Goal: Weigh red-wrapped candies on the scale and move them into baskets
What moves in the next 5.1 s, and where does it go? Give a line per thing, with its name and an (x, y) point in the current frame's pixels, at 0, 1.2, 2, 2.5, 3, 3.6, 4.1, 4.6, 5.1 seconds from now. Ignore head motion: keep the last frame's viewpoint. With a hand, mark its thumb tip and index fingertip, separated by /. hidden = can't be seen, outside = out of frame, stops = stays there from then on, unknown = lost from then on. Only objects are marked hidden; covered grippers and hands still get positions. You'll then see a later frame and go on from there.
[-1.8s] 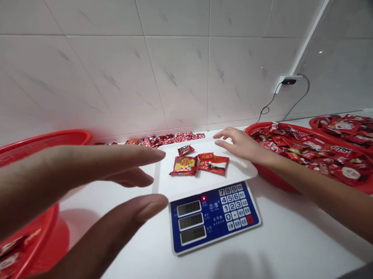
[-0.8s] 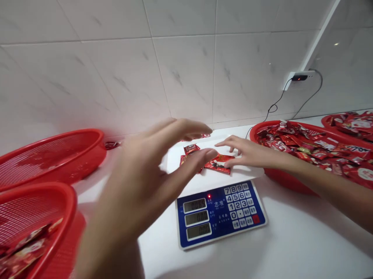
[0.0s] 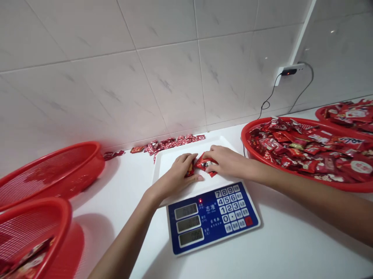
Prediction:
red and yellow snack packet: (191, 167) (166, 169) (168, 173) (170, 176) (165, 159) (178, 170) stops
large flat red packet: (205, 165) (204, 155) (195, 160) (192, 153) (200, 151) stops
small orange-red candy: hidden (207, 148) (210, 144) (210, 148) (216, 136) (212, 141) (197, 165) stops
left hand: (204, 177)/(200, 157) (174, 151)/(176, 152) (188, 156)/(176, 167) (182, 151)/(176, 158) (182, 154)/(178, 148) (170, 144)/(167, 139) (167, 143)/(168, 140) (171, 145)/(172, 142) (175, 146)/(175, 144)
right hand: (206, 168)/(202, 163) (204, 153)/(204, 156) (193, 152)/(204, 153) (194, 152)/(191, 150) (204, 139)/(200, 134) (209, 138)/(199, 130) (213, 138)/(201, 131) (216, 135)/(206, 130) (214, 137)/(204, 133)

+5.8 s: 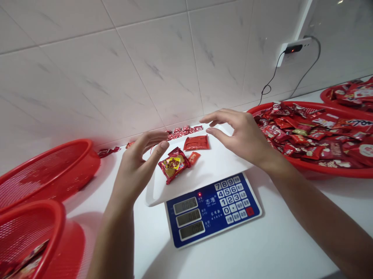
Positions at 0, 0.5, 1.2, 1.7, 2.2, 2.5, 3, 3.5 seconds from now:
red and yellow snack packet: (173, 165) (173, 165) (173, 165) (173, 165) (170, 168) (172, 171) (178, 161) (180, 145)
large flat red packet: (196, 143) (195, 143) (163, 144) (127, 141) (118, 142) (122, 143) (139, 147) (163, 151)
small orange-red candy: (194, 158) (194, 158) (194, 158) (202, 156) (176, 184) (175, 188) (172, 167) hidden
left hand: (169, 141)/(169, 138) (170, 142)/(169, 136) (171, 141)/(161, 132) (133, 133)/(124, 135) (128, 138)/(115, 136) (132, 138)/(121, 136) (149, 145)/(144, 140) (171, 145)/(165, 147)
right hand: (209, 128)/(199, 125) (202, 152)/(195, 140) (189, 142)/(179, 142) (201, 153)/(203, 157) (174, 162)/(177, 168) (171, 190)/(176, 165) (176, 173)/(180, 171) (176, 161)/(178, 147)

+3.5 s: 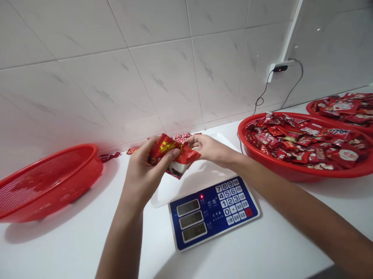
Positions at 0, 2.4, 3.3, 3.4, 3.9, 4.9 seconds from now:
red candy with round white logo: hidden (218, 113) (192, 164) stops
dark maroon candy bar: hidden hidden (185, 152) (193, 158) stops
red and white candy packet: hidden (237, 109) (212, 135) (213, 134) (209, 133) (197, 137)
left hand: (179, 149)/(173, 150) (189, 141)/(176, 122) (185, 148)/(179, 148) (180, 146)/(174, 145) (179, 143)/(175, 142) (211, 153)/(200, 144)
right hand: (181, 164)/(183, 152) (224, 124)/(221, 110) (203, 145)/(203, 137) (203, 144)/(203, 136) (200, 146)/(200, 136) (186, 139)/(189, 133)

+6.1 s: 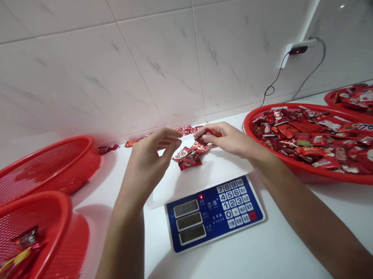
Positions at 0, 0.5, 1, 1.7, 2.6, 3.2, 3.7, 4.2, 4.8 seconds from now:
slim red candy: (210, 133) (211, 132) (212, 132) (194, 147) (189, 138) (194, 142) (130, 138) hidden hidden
left hand: (181, 142)/(182, 139) (183, 141)/(183, 139) (185, 141)/(181, 136) (195, 152)/(190, 157) (192, 144)/(186, 153) (197, 146)/(189, 162) (138, 145)/(134, 157) (149, 142)/(150, 143) (191, 143)/(187, 129)
right hand: (200, 139)/(194, 140) (200, 157)/(189, 150) (197, 137)/(205, 142) (189, 150)/(189, 143) (192, 142)/(198, 152) (187, 151)/(198, 154) (260, 135)/(257, 132) unknown

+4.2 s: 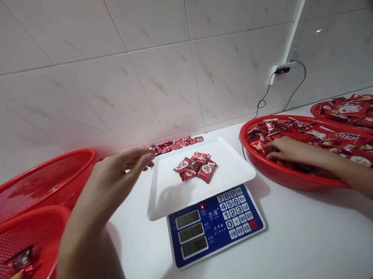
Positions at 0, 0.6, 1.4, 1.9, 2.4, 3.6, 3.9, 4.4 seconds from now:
red candy with gold lettering: hidden (197, 152) (186, 155) (186, 168) stops
red candy with gold pattern: hidden hidden (172, 162) (156, 158) (155, 156) (171, 161) (169, 160) (173, 158)
red packet with round emblem: hidden (231, 174) (215, 148) (210, 146) (209, 148) (204, 171) stops
left hand: (155, 155)/(155, 156) (193, 156)/(189, 143) (184, 160)/(180, 162) (171, 152)/(172, 153) (175, 149)/(174, 151) (189, 157)/(188, 159) (187, 155)/(187, 156) (188, 151)/(189, 147)

